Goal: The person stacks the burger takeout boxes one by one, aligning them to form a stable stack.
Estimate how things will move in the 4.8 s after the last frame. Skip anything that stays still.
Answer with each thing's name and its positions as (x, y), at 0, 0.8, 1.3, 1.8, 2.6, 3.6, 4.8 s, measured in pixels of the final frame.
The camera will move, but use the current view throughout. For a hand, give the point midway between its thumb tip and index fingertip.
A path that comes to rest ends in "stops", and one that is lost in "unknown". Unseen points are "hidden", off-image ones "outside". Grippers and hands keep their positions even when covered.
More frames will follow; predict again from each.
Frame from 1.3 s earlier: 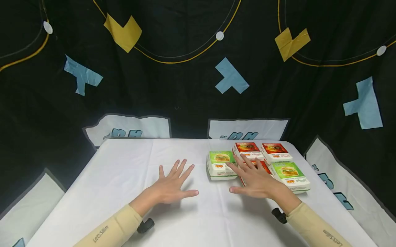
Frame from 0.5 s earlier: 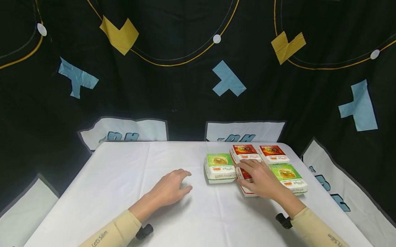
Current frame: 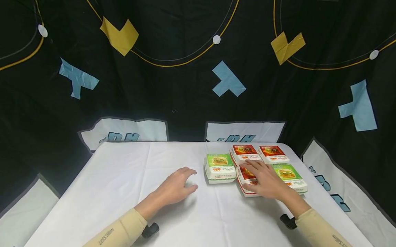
green and white burger box: (220, 168) (220, 168) (220, 168) (222, 168) (221, 168) (214, 168) (202, 169)
left hand: (192, 179) (201, 168) (208, 164) (213, 165) (215, 167) (207, 167) (195, 168)

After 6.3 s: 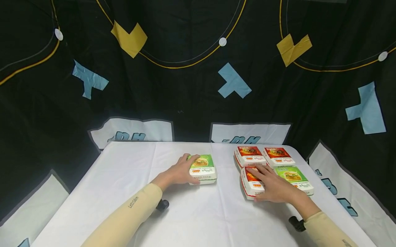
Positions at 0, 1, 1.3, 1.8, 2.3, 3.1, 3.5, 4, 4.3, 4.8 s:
red and white burger box: (257, 181) (256, 182) (256, 182) (253, 178) (248, 173) (239, 164) (234, 161) (227, 158) (222, 157) (216, 157)
right hand: (244, 183) (244, 183) (244, 182) (241, 179) (236, 174) (228, 165) (224, 163) (218, 159) (214, 157) (207, 157)

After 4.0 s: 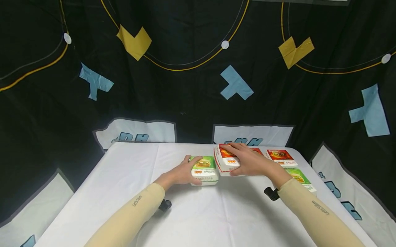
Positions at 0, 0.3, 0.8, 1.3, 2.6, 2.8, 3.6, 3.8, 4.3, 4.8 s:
red and white burger box: (229, 159) (224, 158) (218, 157) (215, 159) (212, 158) (211, 158) (208, 158) (208, 158) (206, 157) (204, 157)
right hand: (219, 160) (216, 158) (209, 158) (206, 160) (203, 159) (202, 159) (202, 160) (203, 159) (200, 159) (198, 159)

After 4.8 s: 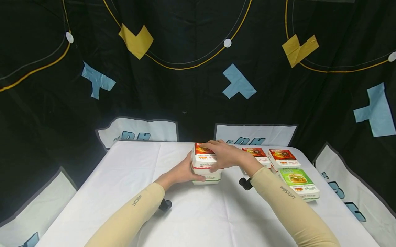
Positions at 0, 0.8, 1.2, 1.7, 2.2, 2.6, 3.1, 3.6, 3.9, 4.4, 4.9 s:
left hand: (198, 163) (199, 164) (198, 161) (197, 162) (196, 155) stops
right hand: (200, 158) (200, 160) (200, 159) (199, 159) (200, 160) (200, 160) (200, 160) (207, 156) (215, 157) (231, 161) (248, 165)

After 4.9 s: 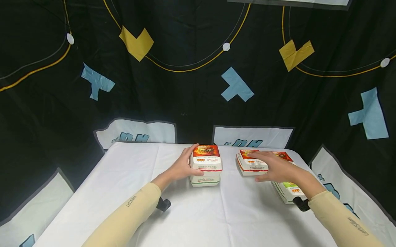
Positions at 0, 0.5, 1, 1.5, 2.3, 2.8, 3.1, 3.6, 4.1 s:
right hand: (246, 166) (260, 171) (271, 177) (276, 180) (279, 186) stops

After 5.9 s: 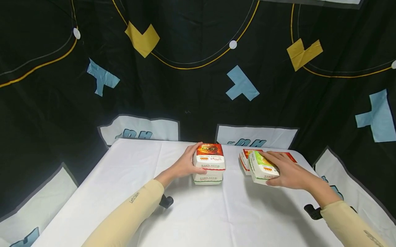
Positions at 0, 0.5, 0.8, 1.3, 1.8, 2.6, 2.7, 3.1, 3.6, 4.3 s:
green and white burger box: (266, 168) (258, 162) (254, 160) (247, 153) (239, 147) (228, 143) (226, 143) (221, 143) (215, 143) (213, 144)
right hand: (256, 166) (250, 161) (245, 158) (239, 152) (231, 148) (220, 144) (219, 144) (214, 143) (208, 144) (206, 144)

